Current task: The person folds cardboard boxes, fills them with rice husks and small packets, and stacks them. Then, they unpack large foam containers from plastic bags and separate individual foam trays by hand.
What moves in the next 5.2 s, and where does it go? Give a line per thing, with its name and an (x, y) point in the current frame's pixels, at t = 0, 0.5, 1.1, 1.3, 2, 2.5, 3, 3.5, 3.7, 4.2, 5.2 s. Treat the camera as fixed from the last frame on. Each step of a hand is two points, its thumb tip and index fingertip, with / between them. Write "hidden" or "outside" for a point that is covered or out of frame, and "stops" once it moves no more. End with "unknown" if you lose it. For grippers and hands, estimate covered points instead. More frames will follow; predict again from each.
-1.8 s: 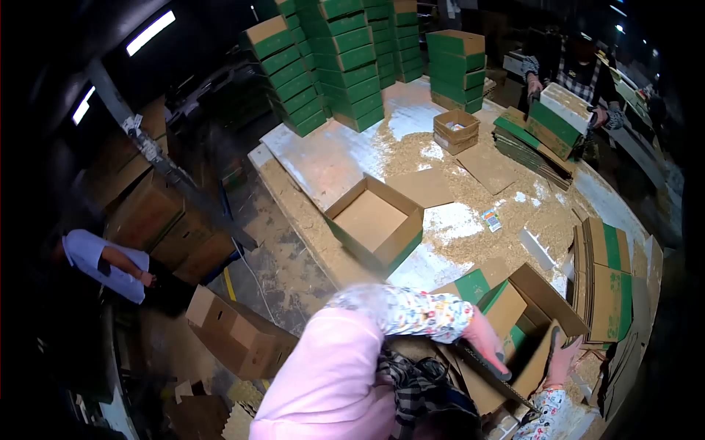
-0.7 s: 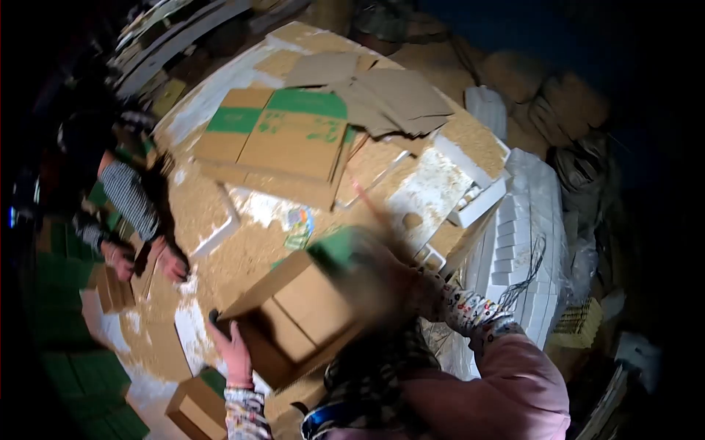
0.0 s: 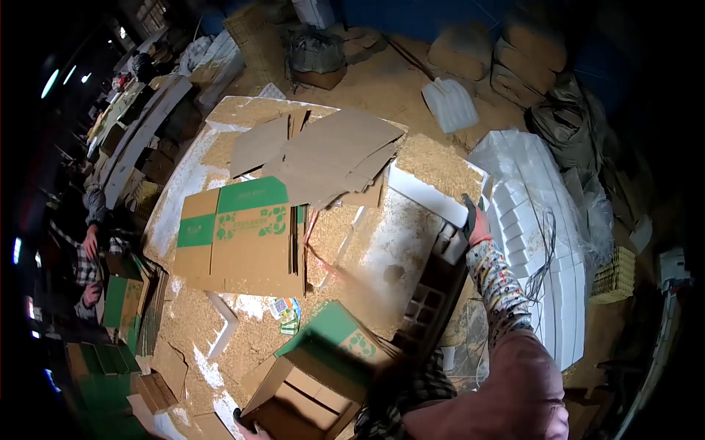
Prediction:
green and brown cardboard box: (314, 379) (294, 416) (310, 404) (309, 402) (310, 395) (310, 395) (310, 395) (307, 400) (308, 396) outside outside
white foam tray of rice husks: (438, 178) (287, 405) (304, 406) (305, 397) (305, 397) (305, 397) hidden hidden hidden hidden hidden
plain cardboard sheet: (217, 436) (217, 436) (217, 436) (217, 436) (225, 422) (237, 402) (298, 406) (315, 390) (315, 390) outside outside
small printed packet: hidden hidden (233, 358) (271, 311) (243, 318) outside hidden hidden hidden hidden hidden
left hand: (256, 421)/(235, 410) (234, 412)/(241, 398) (259, 413)/(250, 402) (263, 413)/(248, 403) (233, 415)/(226, 410) (242, 415)/(223, 422) (320, 434)/(306, 420) (268, 433)/(252, 427) (290, 419)/(274, 413) outside outside
right hand: (459, 208)/(461, 198) (337, 403)/(326, 375) (324, 404)/(303, 391) (287, 317)/(282, 311) (252, 308)/(261, 304) (319, 436)/(293, 420) (294, 426)/(277, 400) (317, 361)/(309, 344) (315, 381)/(315, 359) outside (328, 329)/(319, 313)

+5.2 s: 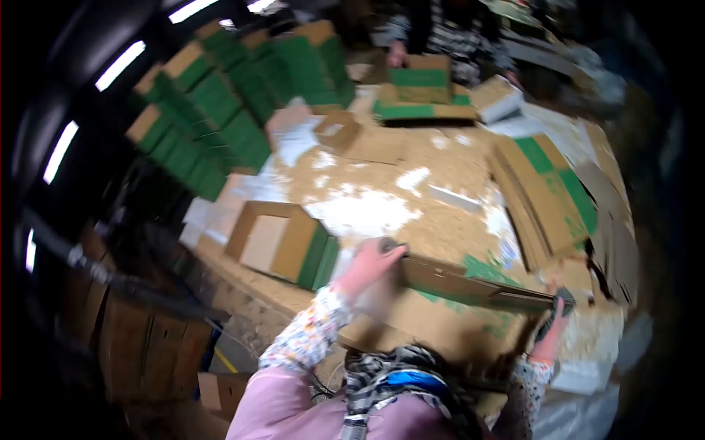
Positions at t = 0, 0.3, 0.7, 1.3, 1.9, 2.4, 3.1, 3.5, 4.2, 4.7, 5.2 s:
green and brown cardboard box: (468, 302) (478, 287) (478, 291) (456, 292) (430, 297) (446, 292) (444, 304) (443, 292) (458, 298) stops
white foam tray of rice husks: hidden hidden hidden (575, 278) (570, 274) (548, 298) (457, 275) (460, 296) stops
plain cardboard sheet: hidden hidden hidden hidden hidden hidden hidden (641, 259) (616, 239) (589, 216) (535, 180)
small printed packet: hidden hidden hidden hidden hidden hidden hidden (561, 252) (528, 216) (494, 206) (476, 230)
left hand: (403, 250)/(396, 251) (452, 326)/(432, 311) (442, 289)/(415, 255) (389, 305)/(400, 288) (422, 257)/(428, 238) (424, 250)/(424, 225) (416, 233)/(421, 236) (462, 249)/(462, 238) (496, 228)/(497, 219) (482, 209)/(471, 216) (468, 235)/(476, 220)
right hand: (559, 300)/(561, 289) (514, 267)/(542, 257) (541, 239)/(535, 230) (500, 301)/(514, 288) (558, 266)/(568, 284) (562, 332)/(569, 325) (499, 272)/(514, 255) (531, 316)/(544, 296) (617, 257)/(630, 259) (575, 237)/(579, 227) (532, 219)/(541, 214)

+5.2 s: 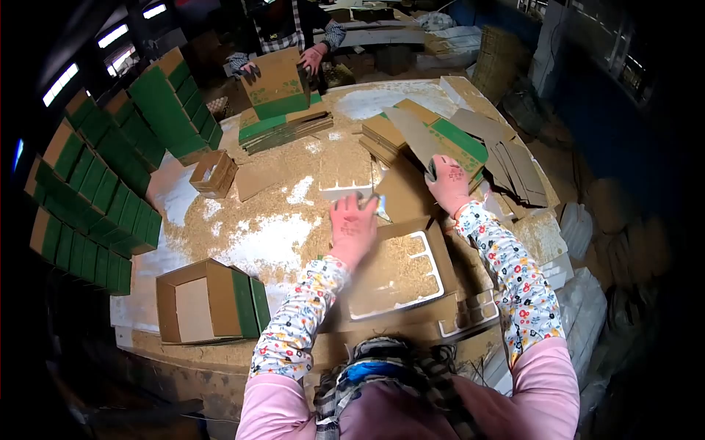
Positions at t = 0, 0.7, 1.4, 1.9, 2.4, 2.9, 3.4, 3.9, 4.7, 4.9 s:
green and brown cardboard box: (391, 275) (387, 274) (229, 283) (198, 277) (177, 281) stops
green and brown cardboard box: hidden hidden hidden hidden (371, 292) (392, 245) (405, 266) (399, 270) (400, 267) (400, 273)
white foam tray of rice husks: (346, 173) (346, 173) (346, 173) (346, 173) (346, 173) (346, 173) (346, 173) (346, 173) (337, 168) (320, 190)
plain cardboard sheet: (416, 141) (393, 272) (203, 285) (182, 291) (163, 285) stops
left hand: (374, 215)/(375, 199) (339, 272)/(336, 268) (161, 352)/(169, 337) (185, 349)/(187, 340) (297, 322)/(275, 311) (312, 229)/(310, 232) (389, 279)/(350, 247) (361, 273)/(366, 276) (342, 184)/(346, 195) (301, 199)/(302, 212)
right hand: (427, 176)/(434, 168) (439, 255)/(431, 252) (263, 278)/(263, 275) (216, 257)/(217, 264) (408, 290)/(437, 278) (471, 223)/(481, 217) (437, 240)/(445, 213) (440, 274)/(433, 255) (439, 245)/(436, 240) (439, 248)/(437, 242)

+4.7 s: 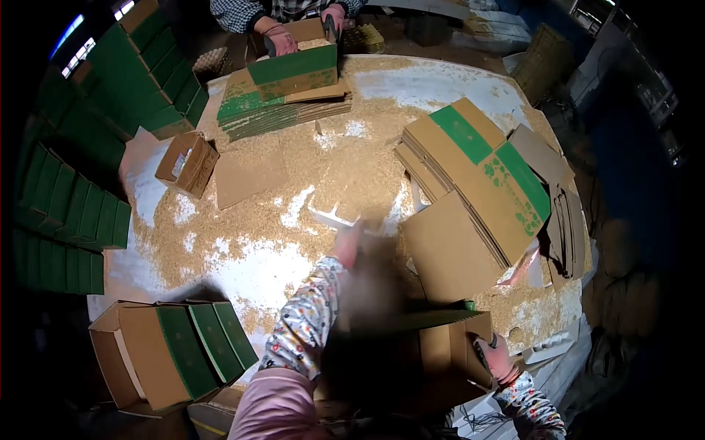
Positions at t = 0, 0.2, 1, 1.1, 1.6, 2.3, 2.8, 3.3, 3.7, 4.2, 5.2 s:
green and brown cardboard box: (424, 354) (421, 357) (404, 364) (386, 369) (408, 363) (404, 372) (404, 372) (404, 372) (405, 366) (360, 370) (118, 334)
white foam tray of rice husks: (358, 192) (330, 222) (367, 380) (388, 365) (402, 370) (402, 370) (402, 370) hidden hidden hidden hidden
plain cardboard sheet: (452, 251) (452, 251) (452, 251) (452, 251) (452, 251) (444, 230) (442, 362) (403, 363) (411, 370) (342, 366) (106, 385)
left hand: (364, 221)/(367, 235) (301, 238)/(301, 250) (318, 436)/(298, 395) (359, 426)/(329, 382) (389, 397)/(381, 389) (369, 371)/(370, 360) (383, 383)/(367, 339) (415, 393)/(427, 367) (346, 362)/(325, 337) outside/(198, 428) (354, 414)/(330, 383)
right hand: (477, 341)/(475, 331) (475, 340)/(473, 328) (461, 317)/(443, 313) (460, 307)/(443, 303) (473, 343)/(458, 343) (482, 264)/(493, 254) (489, 363)/(499, 336) (429, 376)/(439, 356) (470, 362)/(470, 335) (433, 375)/(412, 364) (462, 382)/(459, 369)

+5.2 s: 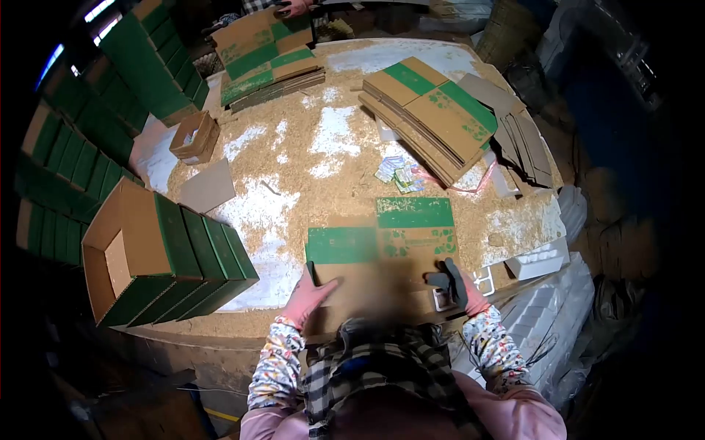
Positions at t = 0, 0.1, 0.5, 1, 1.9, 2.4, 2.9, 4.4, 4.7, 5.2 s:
green and brown cardboard box: (381, 258) (393, 257) (412, 248) (398, 238) (388, 233) (378, 240) (375, 242) (374, 253) stops
white foam tray of rice husks: hidden hidden hidden hidden hidden (512, 183) (521, 177) (378, 245) stops
plain cardboard sheet: hidden hidden hidden hidden hidden hidden hidden (490, 214) (482, 203) (521, 181)
stack of flattened green and brown boxes: (430, 115) (430, 115) (430, 115) (430, 115) (430, 115) (430, 115) (430, 115) (430, 115) (410, 137) (443, 132)
left hand: (339, 282)/(319, 266) (343, 290)/(334, 262) (350, 289)/(332, 252) (408, 280)/(376, 281) (336, 290)/(326, 256) (331, 220)/(327, 199) (326, 222)/(324, 200) (344, 183)/(340, 185) (376, 141)/(373, 152) (399, 163)/(394, 147)
right hand: (444, 267)/(440, 262) (464, 258)/(455, 245) (505, 245)/(500, 233) (434, 191)/(455, 182) (454, 210)/(442, 196) (514, 186)/(519, 201) (530, 183)/(534, 183) (476, 214)/(491, 192) (494, 192)/(492, 182) (536, 177)/(536, 162)

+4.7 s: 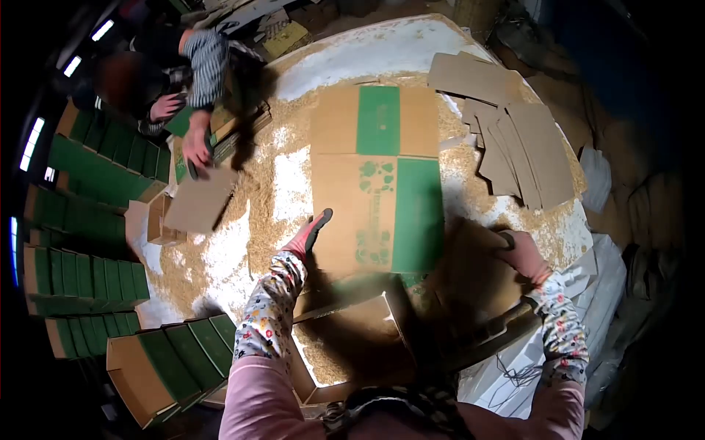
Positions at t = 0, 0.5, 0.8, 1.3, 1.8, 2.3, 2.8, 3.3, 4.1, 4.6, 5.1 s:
green and brown cardboard box: (350, 339) (350, 339) (350, 339) (350, 339) (350, 339) (300, 353) (120, 384) (127, 381) stops
green and brown cardboard box: hidden hidden hidden hidden hidden hidden outside (339, 361) (329, 382) outside (346, 417)
plain cardboard sheet: (476, 269) (531, 233) (489, 243) (334, 333) (337, 365) (279, 357) (115, 403) stops
small printed packet: hidden (365, 209) (330, 225) (340, 366) hidden hidden hidden hidden hidden hidden hidden
stack of flattened green and brown boxes: (377, 181) (420, 166) stops
left hand: (326, 214)/(333, 217) (365, 226)/(357, 204) (331, 242)/(330, 232) (326, 388)/(324, 366) (284, 371)/(278, 359) (240, 407)/(223, 396) (160, 416)/(160, 408) (323, 374)/(299, 360) (277, 386)/(257, 369) (251, 398)/(244, 391) (356, 439)/(355, 407)
right hand: (492, 255)/(491, 238) (553, 228)/(553, 203) (540, 247)/(544, 223) (335, 359)/(325, 355) (405, 339)/(398, 318) (342, 350)/(333, 335) (117, 379)/(126, 366) (418, 341)/(434, 323) (428, 338)/(439, 318) (414, 341)/(434, 307) (381, 341)/(410, 291)

